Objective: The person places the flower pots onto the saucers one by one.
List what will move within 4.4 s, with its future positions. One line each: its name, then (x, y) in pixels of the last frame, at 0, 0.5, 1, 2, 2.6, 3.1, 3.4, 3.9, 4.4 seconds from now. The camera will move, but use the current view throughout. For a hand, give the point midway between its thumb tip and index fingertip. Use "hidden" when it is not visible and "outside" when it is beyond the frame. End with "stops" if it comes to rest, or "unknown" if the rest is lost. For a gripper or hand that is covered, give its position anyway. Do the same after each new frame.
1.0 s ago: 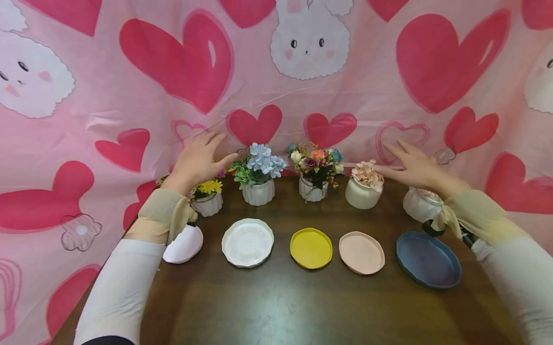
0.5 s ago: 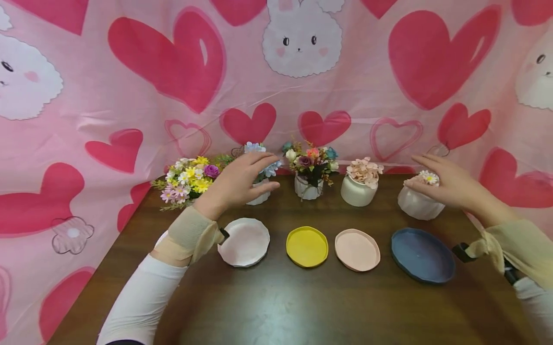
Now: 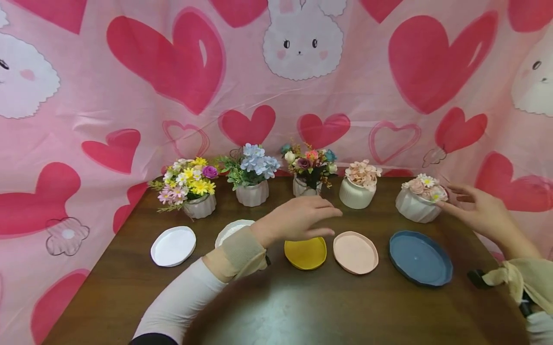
blue saucer: (420, 259) (420, 259) (420, 259) (419, 258) (416, 264) (415, 268) stops
left hand: (339, 227) (375, 257) (397, 272) (400, 280) (392, 282) (388, 284) stops
right hand: (447, 197) (453, 207) (436, 210) (433, 197) (425, 192) (427, 189) (428, 190) (432, 192) (431, 193)

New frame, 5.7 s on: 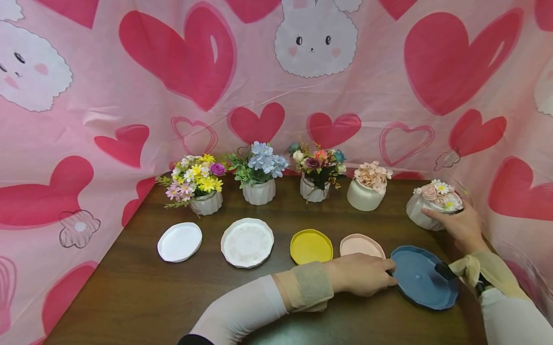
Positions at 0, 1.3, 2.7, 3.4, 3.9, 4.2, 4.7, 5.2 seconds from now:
white ribbed pot with pink roses and daisies: (434, 205) (436, 204) (434, 208) (433, 212) (434, 214) (436, 217) (437, 220) (438, 224)
right hand: (444, 200) (445, 200) (443, 202) (443, 209) (446, 213) (448, 216) (450, 218) (450, 223)

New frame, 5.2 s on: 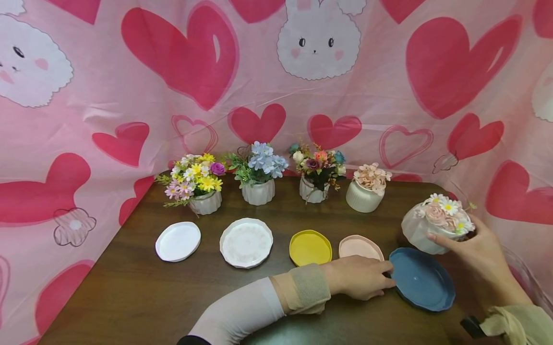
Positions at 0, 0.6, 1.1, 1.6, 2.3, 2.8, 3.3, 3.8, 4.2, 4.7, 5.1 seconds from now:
white ribbed pot with pink roses and daisies: (436, 225) (437, 230) (439, 236) (441, 243) (441, 249) (441, 252) (443, 257) (440, 260) (437, 261) (435, 262) (433, 264)
right hand: (449, 224) (451, 229) (454, 231) (456, 239) (457, 249) (460, 252) (463, 255) (460, 258) (455, 261) (452, 262) (450, 263)

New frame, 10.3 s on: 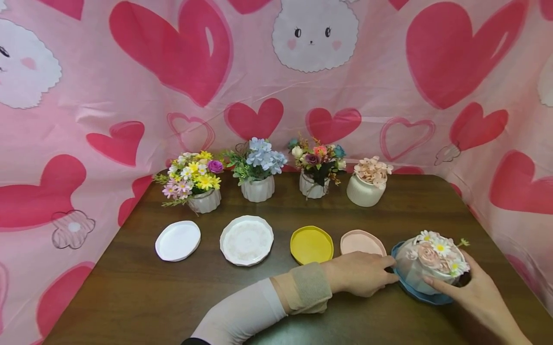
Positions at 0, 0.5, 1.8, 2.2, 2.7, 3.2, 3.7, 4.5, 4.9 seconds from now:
blue saucer: (423, 273) (425, 273) (424, 273) (425, 273) (426, 270) (430, 255) (430, 244) (430, 239) (430, 239)
white ribbed pot with pink roses and daisies: (430, 263) (431, 263) (430, 263) (430, 263) (433, 260) (436, 247) (435, 235) (435, 231) (437, 229)
left hand: (395, 290) (396, 289) (394, 288) (394, 288) (396, 285) (404, 276) (407, 266) (410, 261) (393, 249)
right hand: (448, 263) (453, 269) (464, 288) (462, 286) (464, 281) (468, 265) (468, 252) (468, 246) (484, 255)

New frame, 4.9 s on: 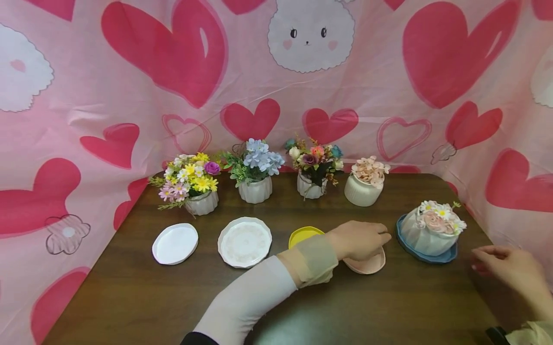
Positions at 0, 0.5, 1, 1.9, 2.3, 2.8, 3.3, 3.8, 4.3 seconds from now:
left hand: (391, 249) (360, 253) (347, 268) (344, 281) stops
right hand: (481, 253) (443, 258) (392, 223) (379, 193) (373, 188) (370, 184) stops

